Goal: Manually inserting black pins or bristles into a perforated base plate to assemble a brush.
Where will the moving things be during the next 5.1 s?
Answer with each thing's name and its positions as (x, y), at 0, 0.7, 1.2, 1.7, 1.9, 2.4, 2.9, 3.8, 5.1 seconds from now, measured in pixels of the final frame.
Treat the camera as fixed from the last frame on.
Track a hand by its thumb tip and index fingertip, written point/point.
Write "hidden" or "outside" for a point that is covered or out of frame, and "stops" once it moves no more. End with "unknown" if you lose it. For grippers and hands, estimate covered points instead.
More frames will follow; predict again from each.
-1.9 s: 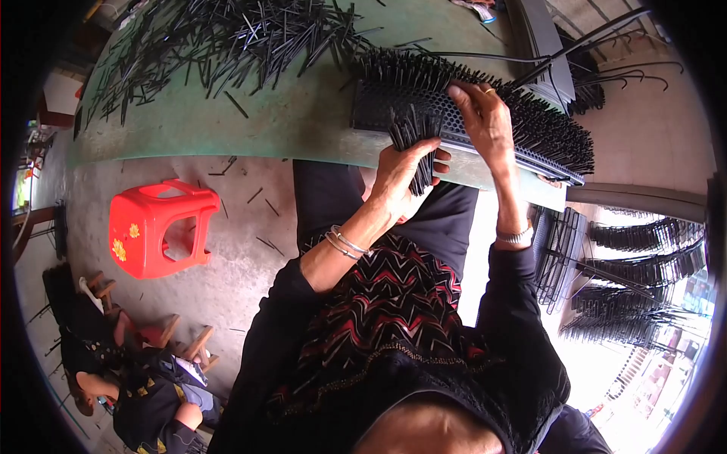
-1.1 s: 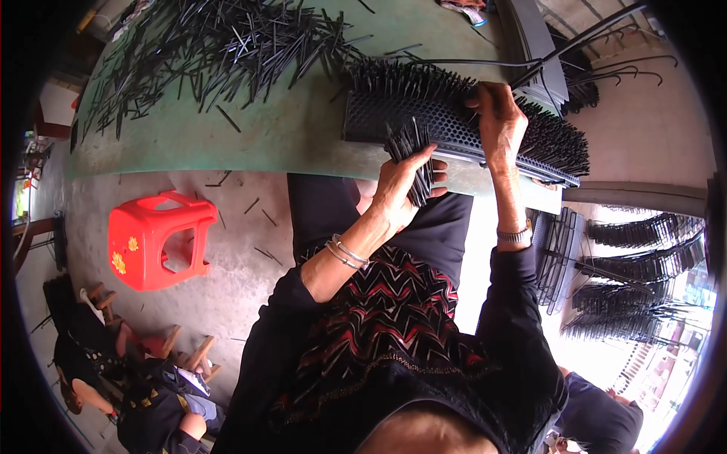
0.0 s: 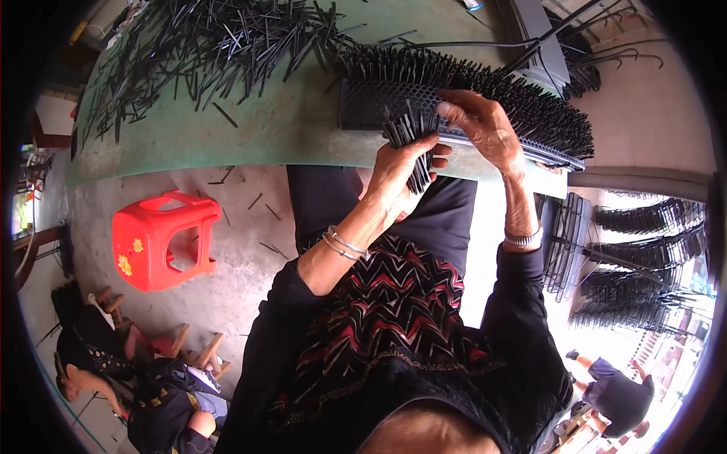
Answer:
right hand: (445, 104)/(448, 90) (454, 129)/(449, 126) (499, 93)/(496, 88) (494, 81)/(495, 77) (492, 84)/(493, 80) (472, 81)/(474, 77) (475, 92)/(479, 77) (499, 109)/(494, 106) (482, 100)/(482, 87)

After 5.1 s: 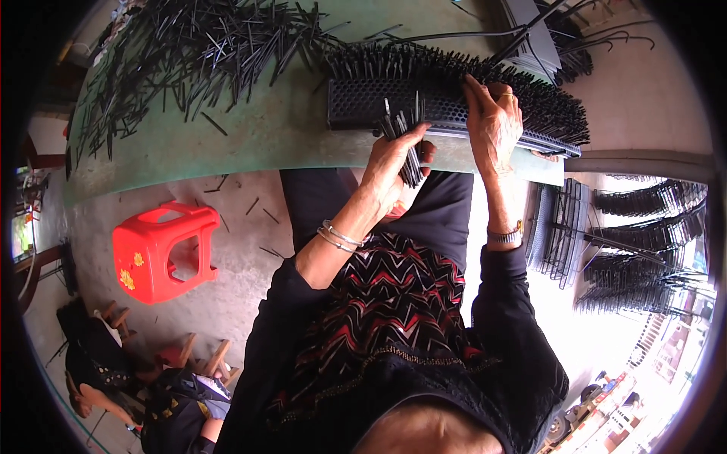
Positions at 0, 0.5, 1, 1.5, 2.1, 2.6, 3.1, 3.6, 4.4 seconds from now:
bundle of black pins: (404, 140) (406, 144) (412, 152) (411, 149) (411, 156) (414, 153) (418, 154) (407, 144) (412, 159)
left hand: (422, 127)/(425, 130) (431, 137)/(430, 139) (438, 145)/(441, 147) (428, 138)/(434, 144) (433, 145)/(433, 149) (439, 140)/(440, 150) (440, 152)/(444, 160) (428, 127)/(433, 132) (430, 148)/(439, 156)
right hand: (469, 90)/(469, 77) (454, 102)/(460, 83) (454, 127)/(449, 123) (507, 106)/(506, 101) (487, 97)/(487, 91) (476, 103)/(480, 91) (459, 132)/(454, 130) (514, 120)/(510, 114) (508, 109)/(506, 103)

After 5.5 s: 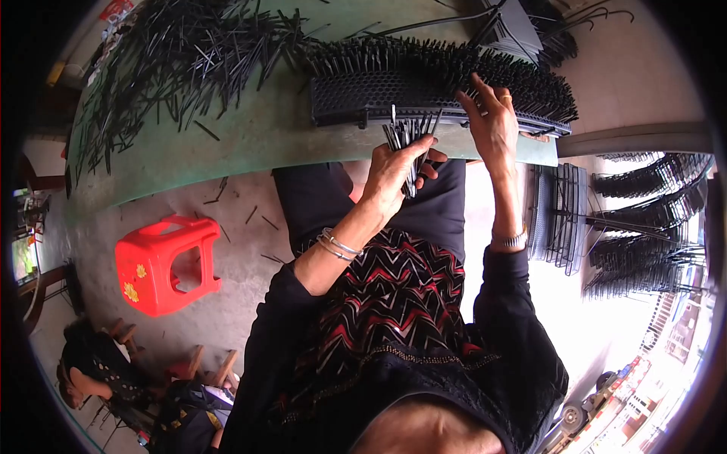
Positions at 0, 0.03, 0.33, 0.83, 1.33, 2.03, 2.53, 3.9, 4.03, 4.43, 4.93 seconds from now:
bundle of black pins: (408, 146) (409, 147) (416, 151) (415, 150) (402, 141) (394, 143) (396, 145) (399, 147) (385, 134) (393, 138) (395, 141)
left hand: (430, 137)/(432, 144) (431, 138)/(433, 144) (443, 150)/(446, 153) (436, 143)/(443, 153) (415, 117)/(423, 128) (406, 126)/(417, 125) (410, 129)/(419, 132) (416, 126)/(428, 134) (400, 113)/(413, 122) (409, 119)/(413, 125) (408, 128)/(417, 130)
right hand: (458, 97)/(466, 80) (457, 101)/(469, 83) (448, 132)/(444, 129) (449, 132)/(446, 130) (486, 90)/(486, 85) (474, 85)/(474, 80) (461, 80)/(462, 78) (439, 115)/(435, 113) (462, 88)/(459, 85) (456, 58)/(455, 55) (451, 60)/(450, 56)

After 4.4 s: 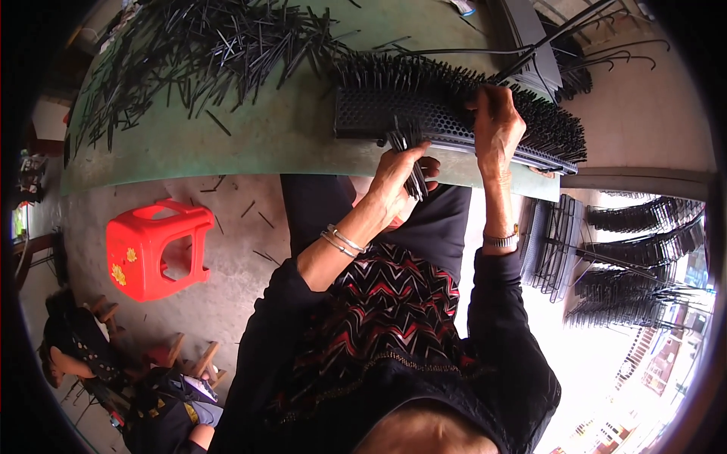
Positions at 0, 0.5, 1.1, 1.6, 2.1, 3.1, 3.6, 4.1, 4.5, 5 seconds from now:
left hand: (427, 143)/(429, 149) (424, 152)/(433, 154) (430, 146)/(435, 150) (434, 144)/(438, 146) (439, 153)/(443, 155) (422, 147)/(430, 149) (429, 149)/(437, 152) (438, 155)/(447, 162) (437, 154)/(441, 165) (425, 144)/(432, 148)
right hand: (483, 91)/(482, 87) (478, 91)/(477, 86) (461, 92)/(463, 84) (458, 90)/(462, 80) (450, 134)/(442, 132) (490, 107)/(489, 99) (466, 99)/(468, 88) (445, 138)/(442, 136) (451, 139)/(450, 141) (487, 127)/(485, 125)

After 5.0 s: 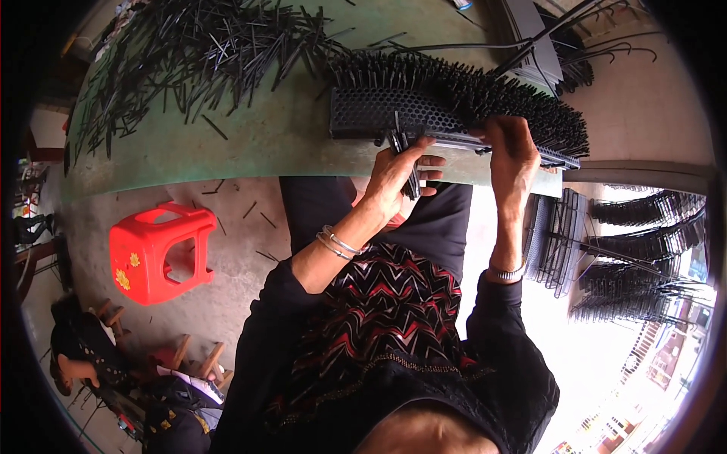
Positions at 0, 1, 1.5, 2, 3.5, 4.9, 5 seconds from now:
bundle of black pins: (404, 157) (410, 164) (414, 172) (409, 169) (409, 154) stops
left hand: (424, 143)/(431, 146) (428, 152)/(435, 158) (438, 159)/(444, 163) (430, 152)/(439, 163) (416, 140)/(428, 141) (425, 144)/(435, 150) (424, 145)/(434, 150)
right hand: (486, 124)/(485, 122) (471, 107)/(476, 99) (448, 148)/(444, 142) (446, 144)/(442, 141) (470, 91)/(471, 87) (452, 98)/(451, 87) (455, 93)/(456, 82)

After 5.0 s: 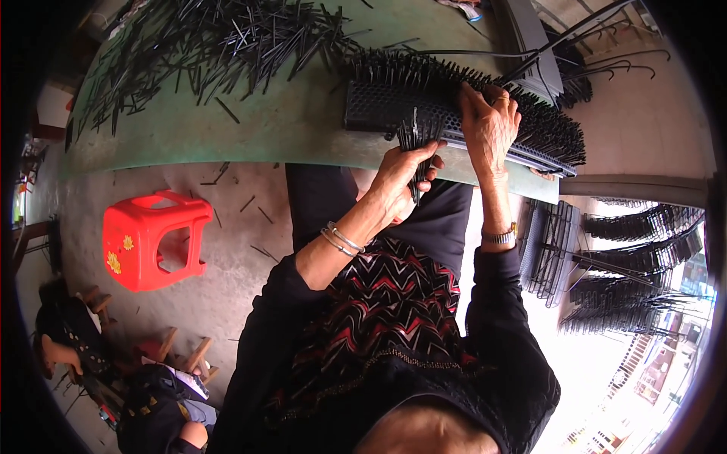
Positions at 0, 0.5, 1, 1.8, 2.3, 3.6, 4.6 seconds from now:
left hand: (434, 142)/(442, 149) (438, 144)/(444, 149) (447, 158)/(451, 164) (448, 161)/(454, 167) (436, 143)/(441, 147) stops
right hand: (465, 97)/(466, 87) (464, 98)/(472, 82) (455, 142)/(451, 140) (462, 146)/(458, 145) (496, 113)/(499, 107) (490, 109)/(493, 107) (482, 102)/(482, 99)

